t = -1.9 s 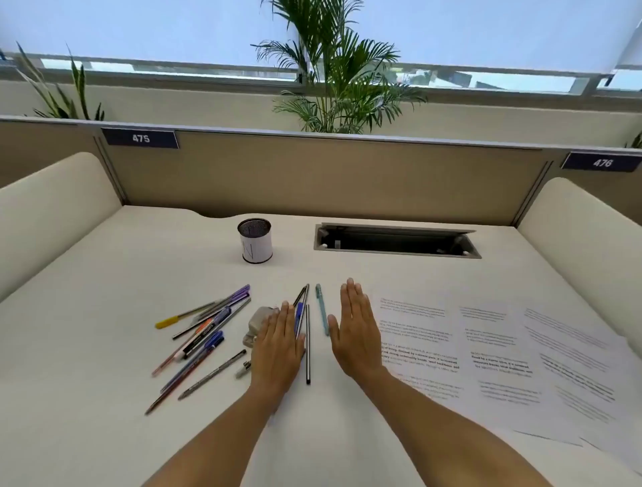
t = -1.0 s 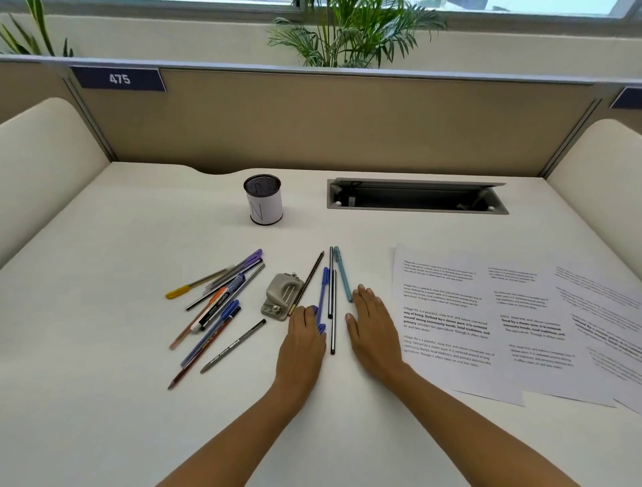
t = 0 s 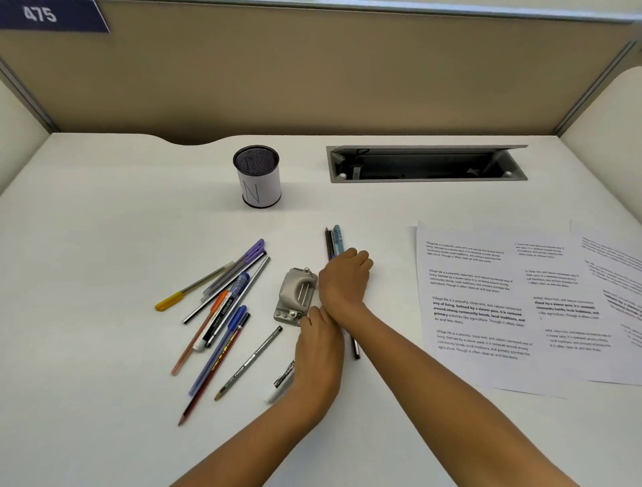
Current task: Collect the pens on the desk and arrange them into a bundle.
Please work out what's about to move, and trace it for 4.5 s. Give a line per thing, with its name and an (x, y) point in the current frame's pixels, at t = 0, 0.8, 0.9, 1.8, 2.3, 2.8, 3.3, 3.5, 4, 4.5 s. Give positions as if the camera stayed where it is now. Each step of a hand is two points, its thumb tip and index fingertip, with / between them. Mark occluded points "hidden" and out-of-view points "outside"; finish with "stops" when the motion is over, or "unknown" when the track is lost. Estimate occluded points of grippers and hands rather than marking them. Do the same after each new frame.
bunch of pens and pencils: (336, 251) (344, 262) (345, 262) (396, 235) (372, 269) (361, 271) (225, 309) (226, 310) (235, 302) (241, 304)
left hand: (330, 370)/(337, 348) (317, 318)/(321, 310) (320, 319)/(321, 309) (328, 256)/(331, 250) (309, 258)/(308, 241) (265, 274)/(277, 276) (191, 274)/(190, 272) (199, 284)/(196, 283) (232, 305)/(211, 300) (252, 316)/(208, 297)
right hand: (343, 264)/(347, 257) (351, 276)/(360, 268) (351, 278)/(361, 271) (377, 223)/(386, 232) (360, 248)/(384, 234) (340, 260)/(353, 265) (248, 345)/(271, 360) (235, 334)/(256, 350) (236, 319)/(251, 314) (254, 309)/(258, 295)

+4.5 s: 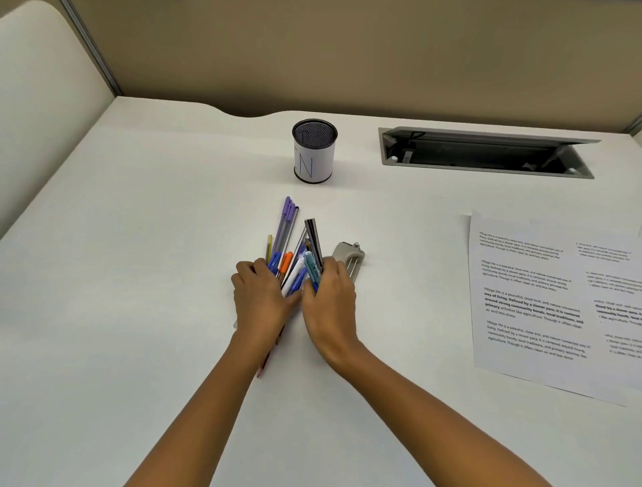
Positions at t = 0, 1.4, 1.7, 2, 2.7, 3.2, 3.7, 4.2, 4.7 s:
bunch of pens and pencils: (293, 273) (275, 254) (289, 248) (297, 245) (265, 257) (261, 208) (255, 232) (267, 241) (246, 261)
left hand: (302, 285)/(262, 262) (252, 292)/(245, 281) (237, 303)/(221, 294) (233, 302)/(214, 297) (212, 268)/(211, 280) (218, 218)/(210, 219) (234, 239)/(227, 242) (238, 245)/(235, 247) (230, 240)/(262, 249)
right hand: (309, 277)/(314, 264) (287, 217)/(298, 219) (305, 210)/(310, 209) (282, 221)/(293, 222) (246, 240)/(257, 237) (246, 210)/(256, 197) (236, 234)/(252, 236) (247, 250)/(258, 256) (229, 247)/(247, 271)

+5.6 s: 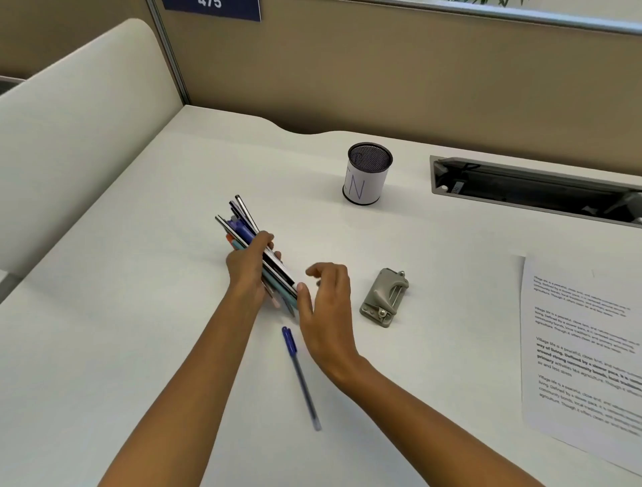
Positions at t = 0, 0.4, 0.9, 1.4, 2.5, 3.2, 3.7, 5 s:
bunch of pens and pencils: (261, 256) (248, 293) (277, 316) (255, 264) (169, 267) (170, 273) (171, 275) (166, 275)
blue ballpoint pen: (302, 379) (314, 355) (288, 309) hidden hidden hidden hidden hidden
left hand: (273, 236)/(269, 241) (276, 264)/(263, 278) (288, 273)/(302, 294) (286, 264)/(267, 256) (178, 277)/(146, 287) (202, 282)/(141, 286) (200, 283)/(136, 278) (197, 277)/(125, 268)
right hand: (301, 283)/(305, 272) (305, 333)/(315, 339) (288, 281)/(291, 283) (329, 273)/(321, 267) (298, 291)/(303, 276) (299, 291)/(304, 277) stops

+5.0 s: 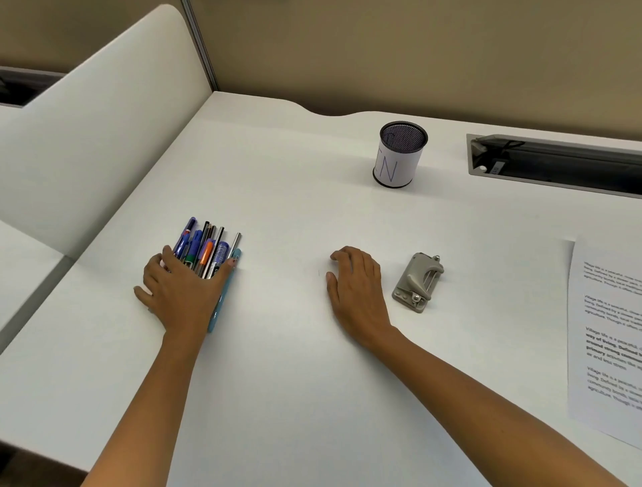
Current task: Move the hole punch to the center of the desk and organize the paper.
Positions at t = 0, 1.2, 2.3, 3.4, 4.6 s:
bunch of pens and pencils: (201, 259) (231, 266) stops
gray metal hole punch: (418, 281) (437, 269) (521, 179) (540, 181) (540, 181)
printed paper sheets: (607, 339) (607, 339) (607, 339) outside outside
left hand: (232, 260)/(165, 251) (398, 307)/(384, 269) (458, 299)/(433, 259) (555, 369)/(541, 319) (610, 397)/(586, 348)
right hand: (335, 275)/(336, 259) (412, 285)/(461, 241) (493, 175)/(562, 180) outside outside

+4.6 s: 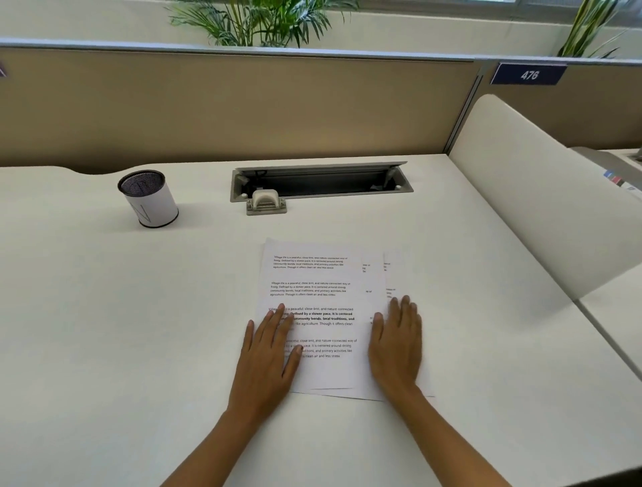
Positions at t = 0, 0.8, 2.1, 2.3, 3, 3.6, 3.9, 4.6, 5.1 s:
printed paper sheets: (336, 316) (309, 325) (221, 251) (223, 250) (236, 254) (245, 262) (223, 260) (201, 265) (203, 281)
left hand: (296, 345)/(291, 313) (262, 348)/(259, 317) (156, 235)/(161, 222) (154, 237)/(167, 232) (173, 265)/(181, 272) (184, 289)/(193, 295) (159, 277)/(164, 296) (85, 303)/(105, 283) (112, 302)/(120, 295)
right hand: (382, 316)/(399, 299) (336, 324)/(374, 323) (300, 250)/(310, 234) (305, 254)/(305, 237) (312, 271)/(303, 266) (312, 288)/(305, 285) (307, 288)/(314, 278) (313, 299)/(306, 287) (332, 295)/(322, 291)

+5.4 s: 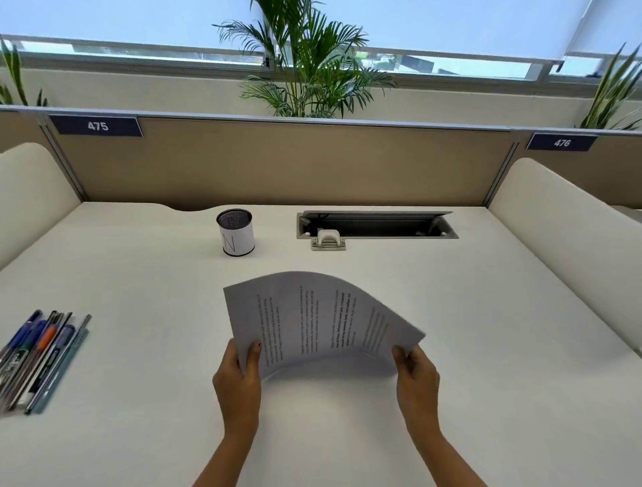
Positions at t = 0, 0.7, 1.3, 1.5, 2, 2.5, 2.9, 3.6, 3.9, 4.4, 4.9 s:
printed paper sheets: (323, 319) (329, 315) (329, 330) (321, 310) (324, 256) (334, 255) (328, 257) (331, 281) (332, 286) (292, 248) (315, 272)
left hand: (256, 344)/(254, 339) (257, 354)/(248, 344) (252, 358)/(258, 358) (247, 348)/(250, 342) (278, 331)/(278, 315) (234, 286)/(251, 283) (269, 273)/(275, 275) (277, 316)/(283, 316) (279, 321)/(286, 324) (270, 305)/(275, 298) (193, 305)/(211, 290)
right hand: (398, 349)/(392, 343) (400, 356)/(393, 350) (404, 354)/(397, 358) (403, 340)/(400, 336) (346, 311)/(344, 294) (378, 295)/(370, 286) (382, 290)/(372, 285) (375, 322)/(367, 320) (375, 326)/(368, 323) (353, 314)/(356, 302) (383, 304)/(382, 296)

